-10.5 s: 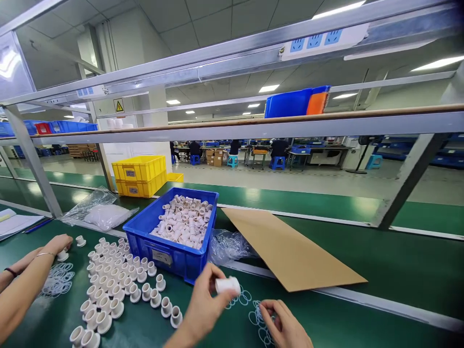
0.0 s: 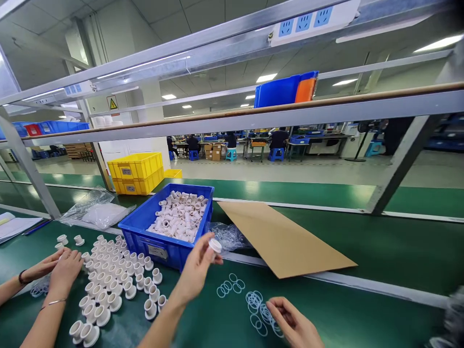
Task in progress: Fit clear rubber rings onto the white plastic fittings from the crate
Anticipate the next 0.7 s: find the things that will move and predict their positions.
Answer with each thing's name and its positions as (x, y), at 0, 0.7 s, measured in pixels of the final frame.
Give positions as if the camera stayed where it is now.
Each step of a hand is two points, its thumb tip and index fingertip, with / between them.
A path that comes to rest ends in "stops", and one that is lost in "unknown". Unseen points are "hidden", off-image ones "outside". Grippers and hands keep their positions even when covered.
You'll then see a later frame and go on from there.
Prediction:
white plastic fitting: (215, 246) (245, 324)
left hand: (214, 248)/(214, 238) (257, 339)/(254, 320)

